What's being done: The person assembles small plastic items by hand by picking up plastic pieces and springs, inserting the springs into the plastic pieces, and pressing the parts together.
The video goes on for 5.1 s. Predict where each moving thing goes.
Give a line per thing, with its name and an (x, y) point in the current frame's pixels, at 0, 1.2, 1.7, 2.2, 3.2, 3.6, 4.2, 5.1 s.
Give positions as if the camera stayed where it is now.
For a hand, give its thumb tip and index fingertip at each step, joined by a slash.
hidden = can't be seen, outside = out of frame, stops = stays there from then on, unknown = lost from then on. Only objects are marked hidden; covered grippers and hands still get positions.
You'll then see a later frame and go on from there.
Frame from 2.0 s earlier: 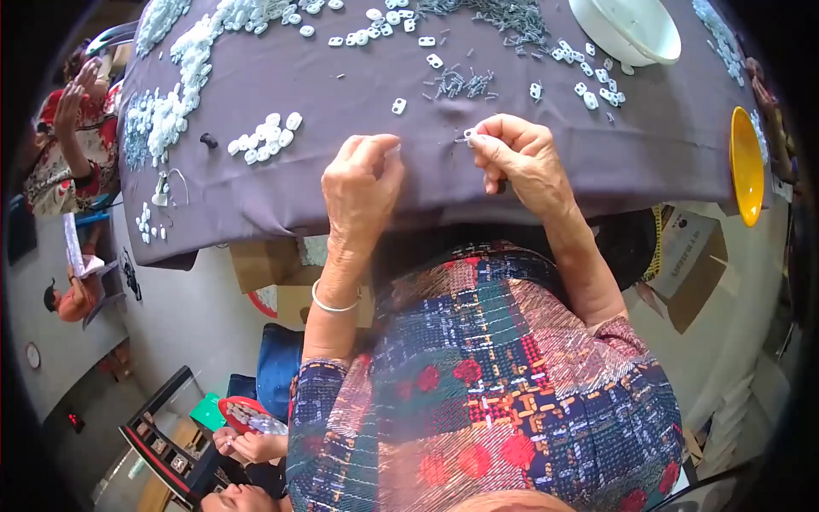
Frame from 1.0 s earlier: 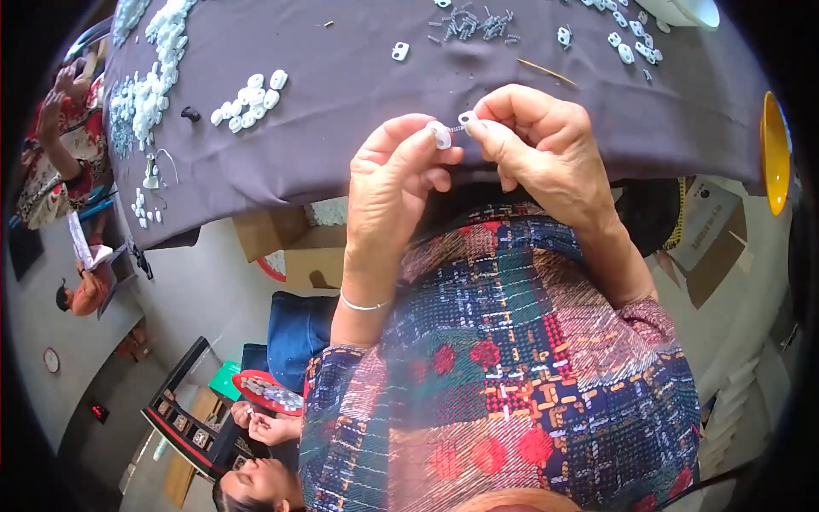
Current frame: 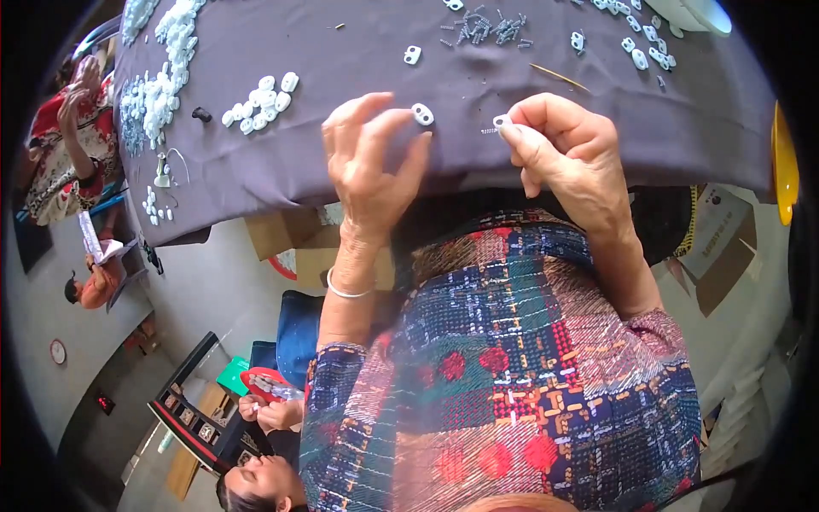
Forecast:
white plastic cord-lock insert: (503, 123) (476, 134) (472, 142) (466, 142) (464, 142) (462, 141) hidden hidden
white oval cord-lock shell: (422, 114) (452, 149) (458, 153) stops
small metal spring: (489, 131) (466, 144) hidden hidden hidden hidden hidden hidden
left hand: (420, 136)/(406, 120) (438, 153)/(435, 132) (448, 153)/(445, 139) unknown
right hand: (507, 129)/(503, 132) (482, 140)/(483, 137) (482, 145)/(482, 146) (478, 146)/(476, 143) (474, 143)/(472, 144) (474, 144)/(476, 142) (469, 159)/(478, 138) (470, 160)/(483, 153)

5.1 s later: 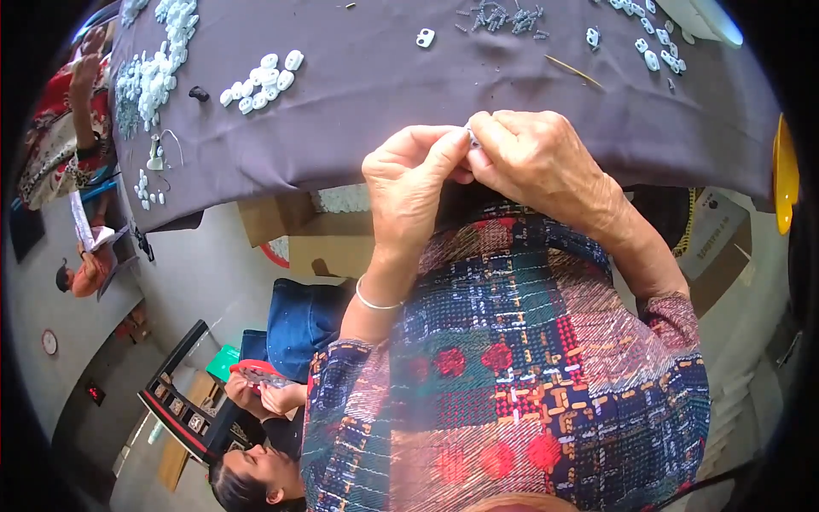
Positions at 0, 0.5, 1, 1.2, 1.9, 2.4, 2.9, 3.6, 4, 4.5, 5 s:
white oval cord-lock shell: (471, 137) (354, 86) (266, 64) (292, 61) stops
white plastic cord-lock insert: (425, 38) (425, 38) (425, 38) (425, 38) hidden hidden hidden (460, 72) (490, 60) (481, 46) (516, 36)
left hand: (457, 132)/(463, 132) (450, 131)/(456, 134) (268, 75)/(254, 75) (294, 80)/(275, 74) (367, 77)/(350, 74) (363, 80)/(348, 77) (321, 3)/outside (390, 0)/outside (415, 55)/(400, 37) (439, 37)/(427, 25) (433, 32)/(425, 22)
right hand: (478, 149)/(492, 142) (473, 153)/(472, 135) (476, 96)/(453, 59) (472, 75)/(439, 62) (425, 37)/(434, 18) (435, 35)/(452, 19) (437, 55)/(429, 37) (463, 74)/(460, 66) (503, 55)/(489, 50) (494, 44)/(471, 31) (521, 33)/(502, 23)

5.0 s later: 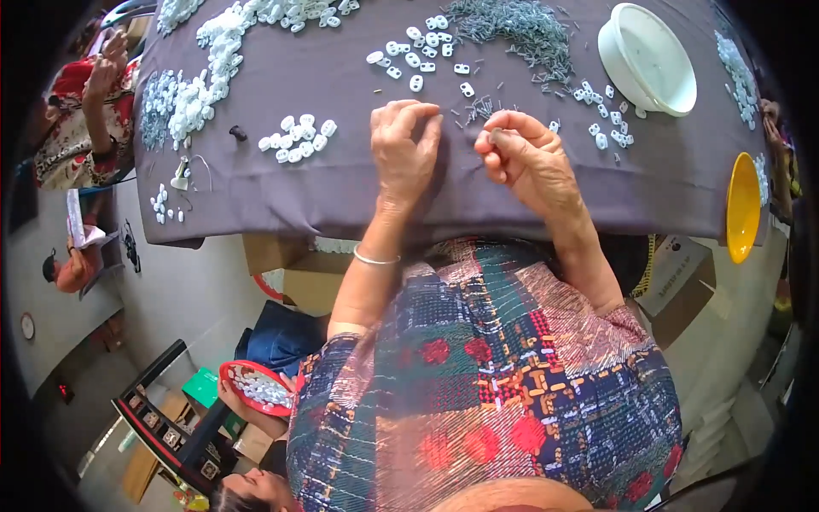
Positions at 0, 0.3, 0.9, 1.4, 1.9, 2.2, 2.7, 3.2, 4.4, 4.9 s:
white plastic cord-lock insert: (495, 136) (494, 146) (469, 149) (455, 155) stops
small metal spring: hidden (459, 125) (436, 142) (439, 155) (446, 158) (445, 160) (444, 162) (443, 161) (452, 164) (451, 162)
left hand: (436, 119)/(432, 112) (447, 114)/(446, 102) (430, 149)/(426, 137) (433, 164)/(427, 145) (445, 167)/(435, 147) (446, 168)/(434, 150) (441, 169)/(433, 153) (442, 169)/(434, 153) (441, 164)/(445, 159) (444, 163)/(448, 163)
right hand: (499, 133)/(487, 124) (498, 146)/(494, 139) (476, 150)/(469, 144) (464, 157)/(457, 152) (465, 157)/(461, 156) (463, 160)/(459, 159) (462, 161)/(456, 160) stops

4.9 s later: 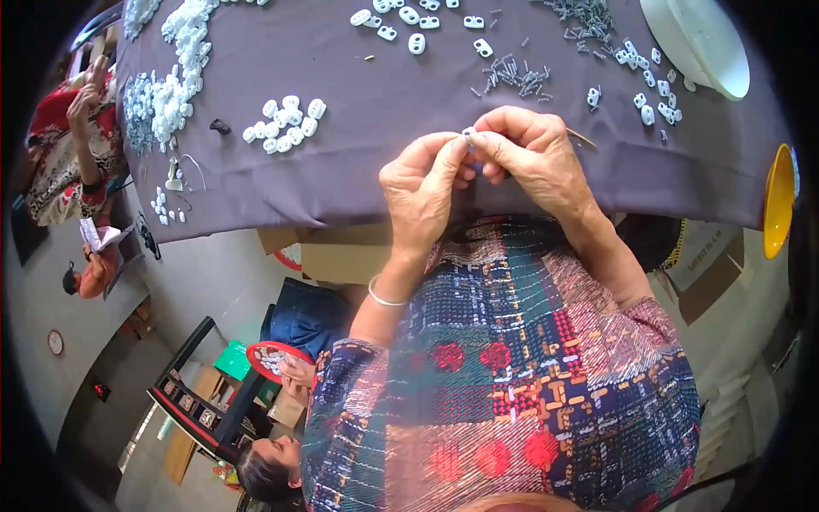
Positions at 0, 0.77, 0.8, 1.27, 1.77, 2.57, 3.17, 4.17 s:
white oval cord-lock shell: (416, 44) (416, 44) (416, 44) (424, 94) (423, 140) (437, 145) (434, 142) (432, 151)
left hand: (460, 140)/(465, 139) (413, 81)/(397, 72) (411, 70)/(395, 62) (431, 97)/(421, 90) (420, 139)/(416, 127) (430, 149)/(424, 126) (423, 145)/(423, 137) (415, 151)/(421, 141)

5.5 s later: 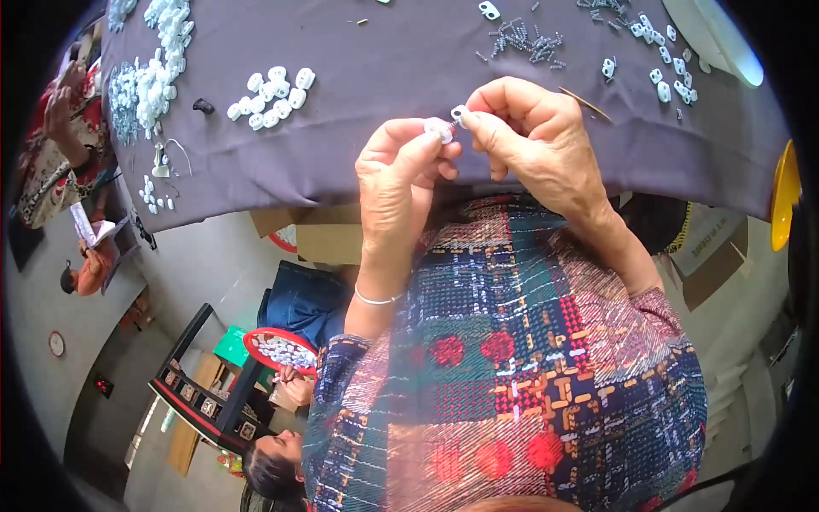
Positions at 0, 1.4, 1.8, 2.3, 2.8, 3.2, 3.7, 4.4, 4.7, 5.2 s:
white oval cord-lock shell: (439, 129) (444, 137) (449, 132) (458, 131) (457, 132) (461, 134) (458, 137) (449, 143) (320, 86) (305, 78)
left hand: (426, 135)/(426, 125) (438, 139)/(437, 133) (441, 136)/(442, 128) (447, 131)/(448, 124) (440, 132)/(444, 129) (440, 132)/(444, 131) (442, 136)/(446, 136) (428, 137)/(430, 134) (317, 88)/(310, 85) (399, 79)/(392, 64)
right hand: (467, 117)/(467, 115) (465, 130)/(463, 136) (465, 126)/(463, 133) (470, 124)/(470, 127) (468, 149)/(471, 118) (468, 146)/(478, 129) (468, 147)/(478, 139) (461, 153)/(463, 128) (504, 55)/(498, 38) (485, 20)/(490, 9)

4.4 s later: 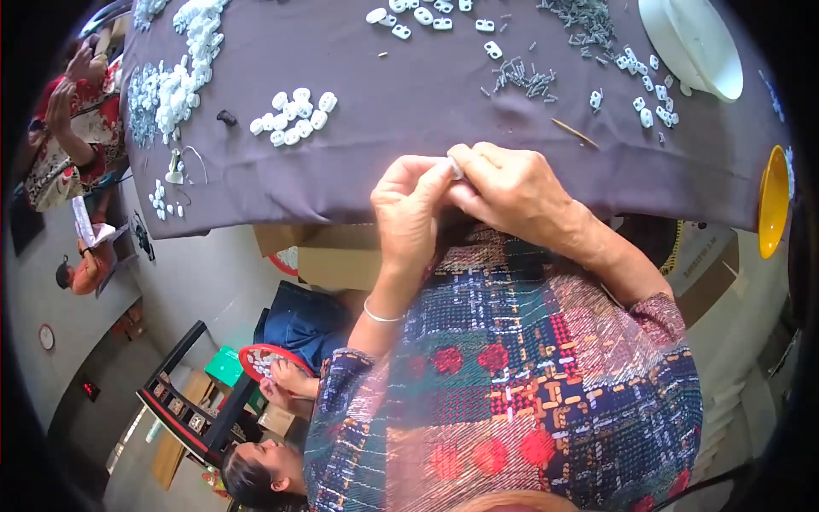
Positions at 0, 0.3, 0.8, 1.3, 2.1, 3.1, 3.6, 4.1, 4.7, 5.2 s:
white oval cord-lock shell: (456, 169) (342, 110) (329, 101) stops
white plastic cord-lock insert: (493, 50) (493, 50) (484, 54) (457, 136) (484, 135) (495, 141) (495, 145) (492, 143) (487, 136) (489, 134)
left hand: (437, 163)/(439, 161) (339, 112)/(333, 109) (413, 110)/(408, 95) (450, 143)/(449, 128) (467, 142)/(467, 136) (473, 145)/(473, 134) (477, 151)/(476, 141) (476, 151)/(475, 145) (475, 143)/(473, 138) (474, 139)/(471, 131)
right hand: (465, 179)/(469, 156) (506, 91)/(502, 76) (490, 59)/(496, 49) (470, 133)/(465, 133) (495, 141)/(492, 126) (502, 141)/(492, 135) (501, 144)/(492, 139) (496, 143)/(489, 143) (493, 135)/(484, 134) (495, 131)/(486, 135)

